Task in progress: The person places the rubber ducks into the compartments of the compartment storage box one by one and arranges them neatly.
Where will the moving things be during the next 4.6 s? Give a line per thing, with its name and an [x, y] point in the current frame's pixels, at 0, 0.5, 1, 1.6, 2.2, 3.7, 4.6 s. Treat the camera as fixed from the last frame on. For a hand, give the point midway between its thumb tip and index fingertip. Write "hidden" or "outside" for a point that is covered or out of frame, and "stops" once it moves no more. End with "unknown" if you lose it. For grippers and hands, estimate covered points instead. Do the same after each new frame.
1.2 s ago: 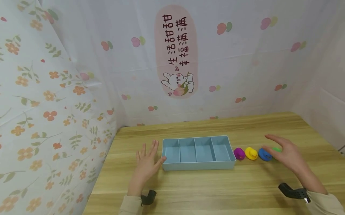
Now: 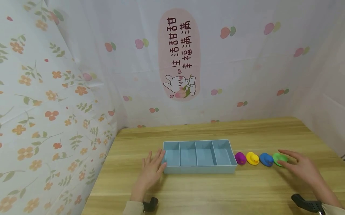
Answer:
green rubber duck: [280, 159] [279, 159] [280, 159] [280, 159] [280, 158] [271, 147] [255, 144]
right hand: [281, 155] [283, 157] [284, 158] [285, 158] [286, 158] [278, 147] [260, 145]

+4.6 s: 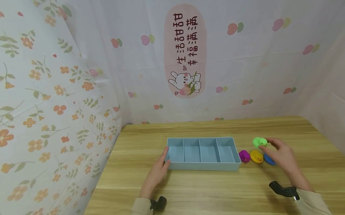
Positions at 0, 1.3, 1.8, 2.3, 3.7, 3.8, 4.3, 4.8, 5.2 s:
green rubber duck: [260, 142] [239, 144] [233, 144] [227, 144] [212, 144] [211, 143] [201, 141] [194, 141] [189, 142]
right hand: [265, 143] [244, 144] [237, 144] [231, 144] [215, 143] [213, 143] [204, 142] [196, 142] [191, 143]

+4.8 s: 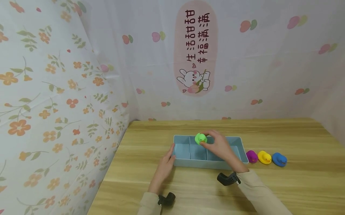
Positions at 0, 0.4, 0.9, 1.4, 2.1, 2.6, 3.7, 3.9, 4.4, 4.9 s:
green rubber duck: [201, 139] [196, 140] [188, 142] [183, 144] [181, 147] [180, 148] [180, 150] stops
right hand: [203, 140] [198, 141] [189, 143] [184, 144] [182, 148] stops

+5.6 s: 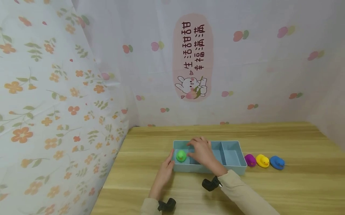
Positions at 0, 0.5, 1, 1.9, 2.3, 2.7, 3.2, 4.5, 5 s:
right hand: [189, 151] [192, 149] [198, 148] [219, 146] [228, 147] [237, 149] [250, 149] [277, 159] [280, 161]

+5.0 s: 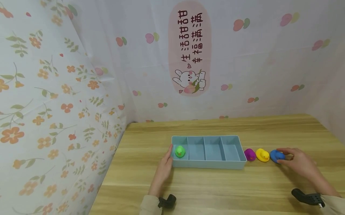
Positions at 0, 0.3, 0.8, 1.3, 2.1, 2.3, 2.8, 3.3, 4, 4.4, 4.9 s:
blue rubber duck: [277, 156] [277, 156] [277, 156] [278, 156] [277, 152] [276, 151] [273, 148] [266, 146] [256, 145] [250, 144] [245, 144]
right hand: [280, 155] [279, 156] [280, 156] [281, 156] [280, 151] [278, 151] [275, 149] [269, 146] [259, 146] [254, 145] [247, 144]

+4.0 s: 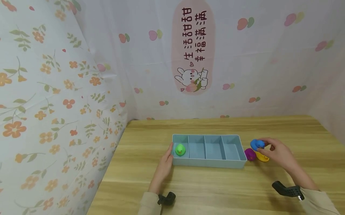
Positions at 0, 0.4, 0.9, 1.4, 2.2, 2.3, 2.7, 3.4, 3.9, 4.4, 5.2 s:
blue rubber duck: [257, 145] [251, 144] [246, 143] [239, 142] [227, 144] [225, 144] [218, 144] [205, 145] [199, 145] [196, 149] [195, 151]
right hand: [260, 146] [254, 144] [248, 143] [242, 143] [229, 145] [227, 144] [220, 145] [207, 145] [201, 145] [198, 150] [197, 151]

